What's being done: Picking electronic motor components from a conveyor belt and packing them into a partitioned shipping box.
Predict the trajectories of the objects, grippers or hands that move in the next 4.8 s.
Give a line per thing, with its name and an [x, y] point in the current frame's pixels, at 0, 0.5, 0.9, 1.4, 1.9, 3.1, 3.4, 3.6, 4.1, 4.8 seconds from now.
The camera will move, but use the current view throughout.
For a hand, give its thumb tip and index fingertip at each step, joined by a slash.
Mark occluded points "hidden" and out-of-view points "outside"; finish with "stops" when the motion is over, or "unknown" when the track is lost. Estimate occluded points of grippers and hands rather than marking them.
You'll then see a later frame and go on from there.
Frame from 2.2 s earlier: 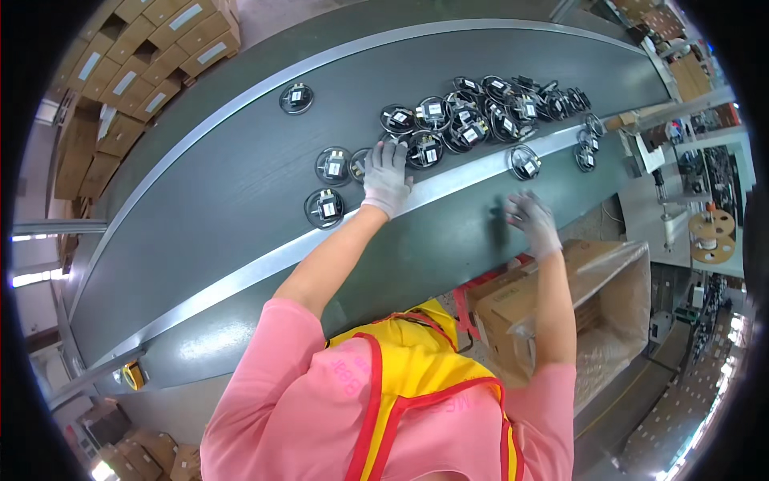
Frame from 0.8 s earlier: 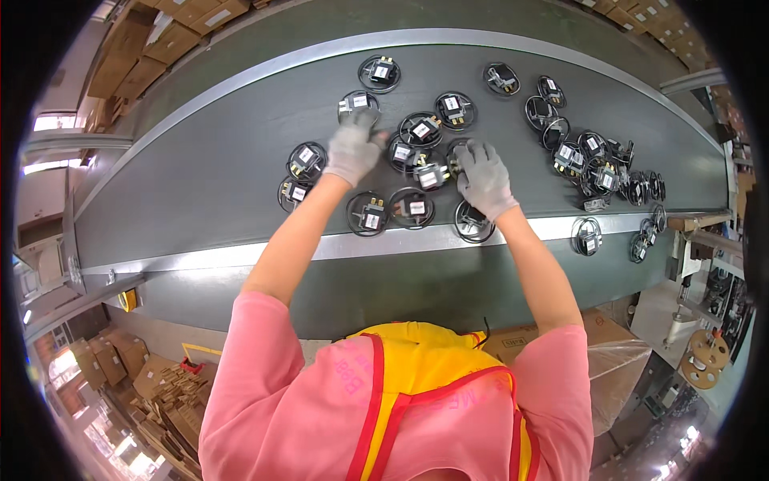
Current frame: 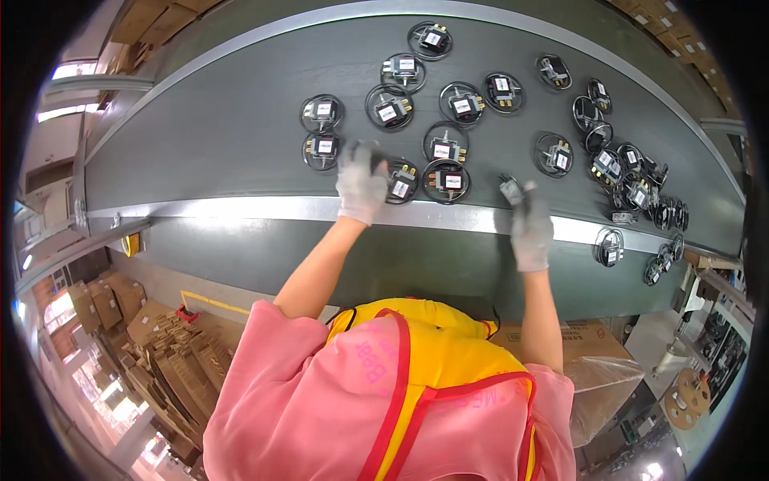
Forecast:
bunch of small motors with coiled wires: hidden hidden hidden [315, 147] [285, 157] [354, 102] [364, 122] [393, 124] [358, 81] [388, 76]
bunch of small motors with coiled wires: hidden hidden [502, 160] [462, 128] [432, 151] [429, 166] [429, 166] [474, 144] [523, 90] [548, 62]
small motor with coiled wire: [400, 182] [386, 149] [387, 152] [414, 159] [414, 159] hidden hidden hidden hidden hidden
small motor with coiled wire: [389, 107] [389, 107] [389, 107] [389, 107] [389, 107] [402, 120] [408, 128] hidden hidden hidden
small motor with coiled wire: [513, 192] [538, 191] stops
left hand: [382, 165]/[373, 142] [377, 164]/[370, 153] [374, 187]/[382, 170] [323, 167]/[317, 158] [296, 165]/[296, 161] [368, 119]/[367, 111] [378, 152]/[376, 136] [393, 156]/[395, 139] [353, 87]/[357, 89] [391, 96]/[400, 81]
right hand: [518, 202]/[531, 185] [449, 216]/[443, 198] [492, 171]/[497, 165] [456, 144]/[453, 150] [436, 182]/[439, 170] [438, 193]/[440, 184] [435, 197]/[438, 188] [462, 162]/[469, 156] [502, 115]/[516, 110] [529, 81]/[545, 85]

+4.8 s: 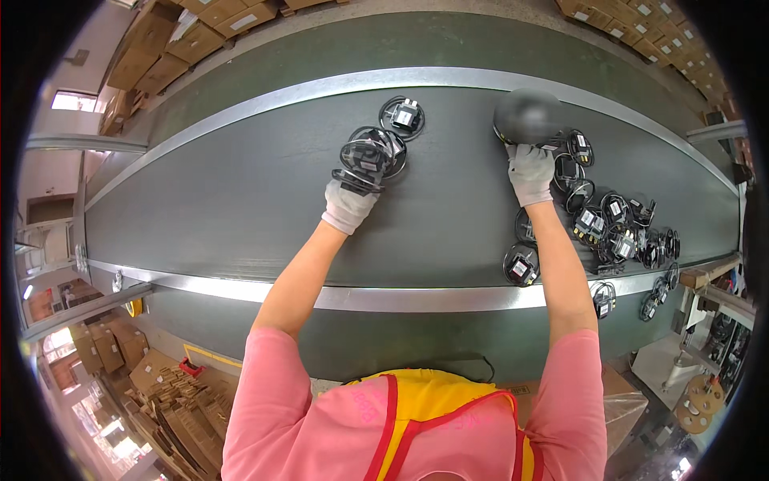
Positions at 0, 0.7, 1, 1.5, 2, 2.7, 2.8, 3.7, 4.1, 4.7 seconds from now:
bunch of small motors with coiled wires: [367, 160] [359, 161] [356, 162] [351, 154] [489, 278] [572, 430] [572, 424] [588, 380] stops
bunch of small motors with coiled wires: [526, 123] [539, 143] [494, 176] [479, 194] [587, 386] [571, 433] [571, 432] [571, 409] stops
left hand: [372, 180]/[379, 165] [364, 180]/[374, 163] [364, 176]/[373, 161] [373, 179]/[364, 156] [480, 303]/[484, 284] [557, 447]/[565, 436] [560, 438]/[567, 428] [588, 378]/[593, 368] [584, 381]/[591, 376] [589, 375]/[600, 371]
right hand: [508, 146]/[525, 148] [526, 143]/[529, 146] [481, 206]/[494, 201] [463, 214]/[472, 209] [555, 391]/[577, 390] [578, 430]/[574, 429] [578, 428]/[575, 426] [566, 422]/[566, 419] [564, 426]/[569, 425] [567, 415]/[576, 416]

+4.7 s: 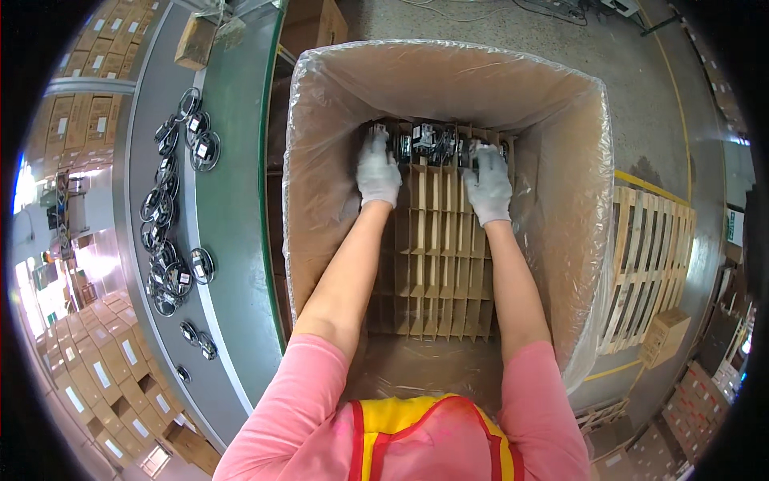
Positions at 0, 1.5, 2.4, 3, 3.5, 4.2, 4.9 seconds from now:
small motor with coiled wire: [207, 346] [207, 346] [207, 346] [197, 363] [210, 370] [208, 393] [216, 400]
left hand: [381, 154]/[371, 134] [432, 173]/[436, 158] [367, 192]/[350, 167] [209, 346]/[200, 342] [175, 299]/[163, 296] [220, 396]/[214, 396] [193, 350]/[179, 350]
right hand: [474, 168]/[481, 146] [449, 154]/[447, 145] [422, 293]/[432, 262] [188, 257]/[185, 225] [166, 251]/[179, 232] [205, 327]/[204, 324] [177, 339]/[170, 335]

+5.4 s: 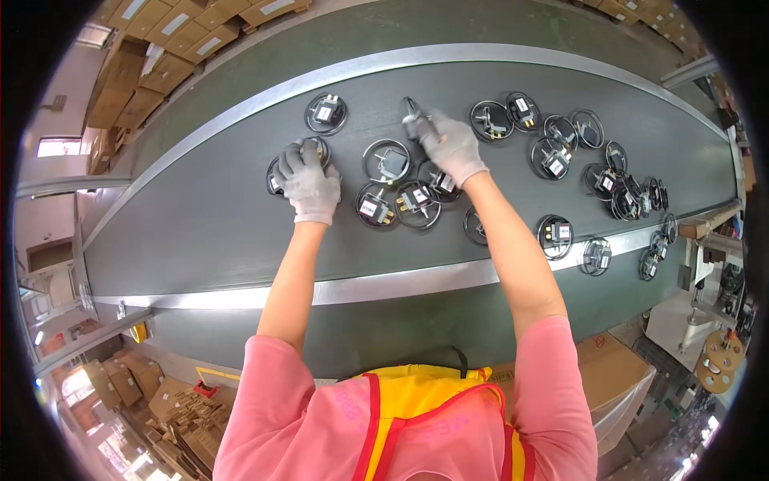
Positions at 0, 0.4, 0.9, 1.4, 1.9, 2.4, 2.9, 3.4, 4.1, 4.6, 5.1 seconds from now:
bunch of small motors with coiled wires: hidden hidden hidden hidden hidden hidden hidden hidden [293, 266] [274, 238] [327, 244]
bunch of small motors with coiled wires: hidden hidden hidden hidden hidden hidden hidden [512, 211] [455, 211] [440, 263] [486, 221]
small motor with coiled wire: [376, 207] [376, 207] [357, 223] [343, 235] [339, 243] [339, 243] [339, 243] [339, 243] hidden hidden hidden
small motor with coiled wire: [491, 120] [493, 120] [474, 148] [407, 261] [469, 255] [425, 229] [398, 221] [371, 213] stops
left hand: [325, 166]/[318, 144] [370, 159]/[363, 146] [395, 199]/[398, 183] [349, 236]/[342, 226] [413, 207]/[412, 177] [393, 275]/[388, 265] [459, 207]/[463, 191] [386, 205]/[382, 205] [308, 288]/[300, 273] [291, 251]/[287, 248] [334, 264]/[331, 262]
right hand: [417, 130]/[422, 115] [477, 131]/[478, 107] [489, 161]/[480, 145] [426, 287]/[414, 275] [487, 264]/[486, 254] [446, 246]/[442, 240] [465, 240]/[469, 221] [499, 234]/[505, 223] [457, 241]/[458, 232] [443, 293]/[445, 284] [480, 231]/[479, 232]

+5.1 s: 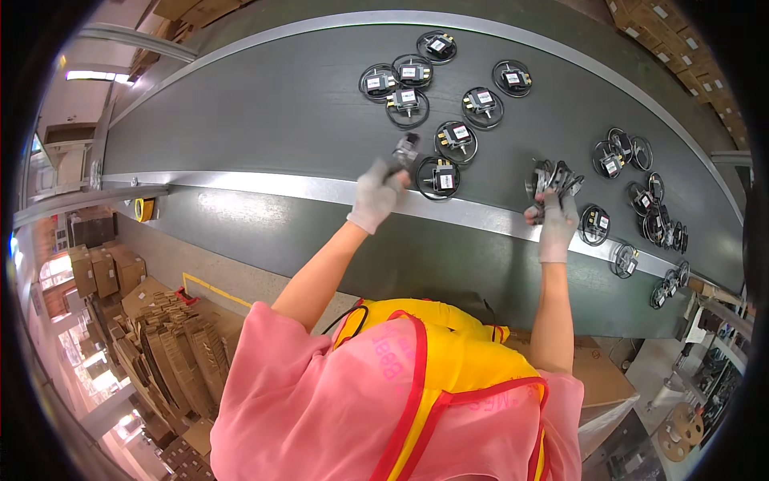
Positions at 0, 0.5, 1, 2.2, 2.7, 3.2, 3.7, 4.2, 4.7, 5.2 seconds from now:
bunch of small motors with coiled wires: [405, 153] [394, 155] [344, 117] [373, 97] [431, 89] [409, 70] [438, 88] [430, 118] [438, 128] [420, 112]
bunch of small motors with coiled wires: [553, 184] [457, 146] [478, 139] [502, 97] [514, 114] [526, 190] [531, 215] [544, 244] [566, 315] [594, 445]
small motor with coiled wire: [407, 106] [407, 106] [407, 106] [431, 118] [442, 145] [442, 145] [442, 145] [442, 145] hidden hidden
left hand: [405, 173]/[402, 171] [390, 183]/[399, 173] [342, 124]/[339, 123] [385, 105]/[378, 97] [424, 118]/[435, 102] [416, 92]/[414, 80] [424, 110]/[438, 101] [435, 142]/[435, 129] [433, 148]/[437, 144] [416, 148]/[440, 128]
right hand: [546, 189]/[543, 192] [460, 176]/[462, 167] [470, 159]/[473, 151] [490, 126]/[497, 113] [503, 129]/[514, 122] [525, 202]/[529, 199] [525, 231]/[533, 226] [545, 260]/[548, 256] [562, 336]/[571, 327] [580, 460]/[594, 453]

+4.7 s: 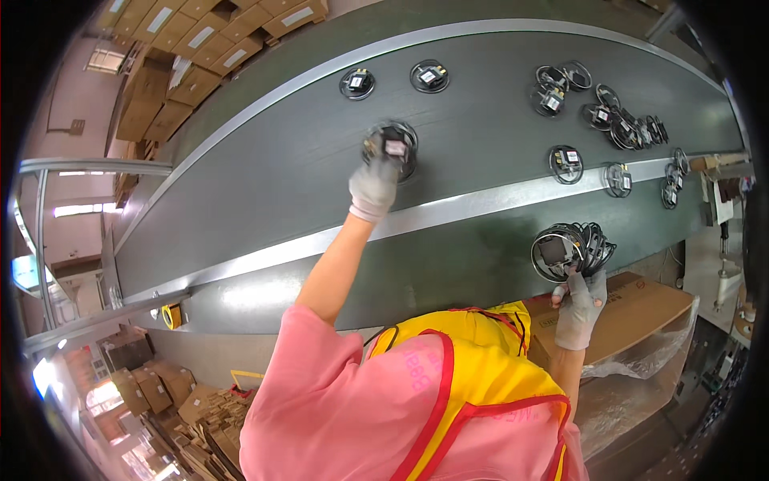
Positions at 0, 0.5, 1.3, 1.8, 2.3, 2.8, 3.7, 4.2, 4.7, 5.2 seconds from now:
bunch of small motors with coiled wires: [390, 148] [373, 142] [598, 408] [616, 324] [612, 314] [610, 307] [610, 318] stops
bunch of small motors with coiled wires: [572, 251] [666, 365] [608, 365] [612, 369] [611, 357] stops
left hand: [394, 167]/[395, 161] [384, 173]/[396, 149] [594, 410]/[601, 403] [612, 332]/[621, 319] [610, 313]/[613, 300] [609, 300]/[610, 290] [609, 314]/[616, 307] [606, 322]/[612, 314] [606, 321]/[616, 316] [612, 315]/[620, 304]
right hand: [577, 272]/[583, 260] [659, 386]/[671, 372] [611, 367]/[612, 367] [612, 366]/[610, 368] [605, 376]/[605, 372] [606, 377]/[608, 376] [605, 356]/[615, 359] [610, 354]/[617, 356] [606, 358]/[612, 359] [611, 353]/[613, 357]

